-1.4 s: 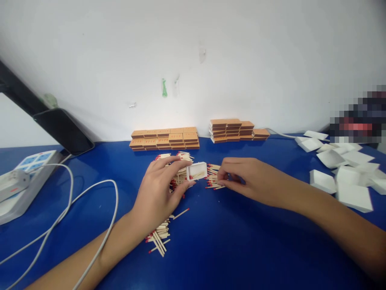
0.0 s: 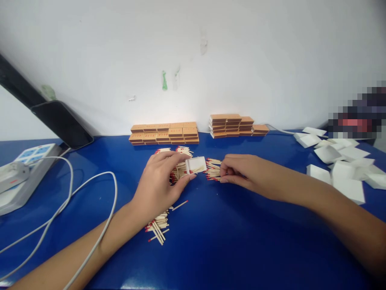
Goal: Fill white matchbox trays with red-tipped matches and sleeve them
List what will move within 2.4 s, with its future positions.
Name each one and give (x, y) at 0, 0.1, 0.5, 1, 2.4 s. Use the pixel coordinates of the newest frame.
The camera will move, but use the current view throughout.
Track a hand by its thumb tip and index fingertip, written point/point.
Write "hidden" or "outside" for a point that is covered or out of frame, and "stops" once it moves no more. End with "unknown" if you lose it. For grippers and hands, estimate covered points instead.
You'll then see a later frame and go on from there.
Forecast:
white matchbox tray: (196, 165) (196, 165) (197, 168) (197, 168) (205, 179)
small bunch of red-tipped matches: hidden hidden (217, 173) (215, 173) (209, 181)
left hand: (193, 174)/(191, 158) (193, 174)/(191, 159) (194, 177)/(191, 161) (194, 176)/(191, 162) (206, 187)/(204, 171)
right hand: (221, 177)/(225, 182) (221, 173)/(225, 178) (221, 172)/(227, 175) (219, 176)/(225, 181) (211, 178)/(209, 179)

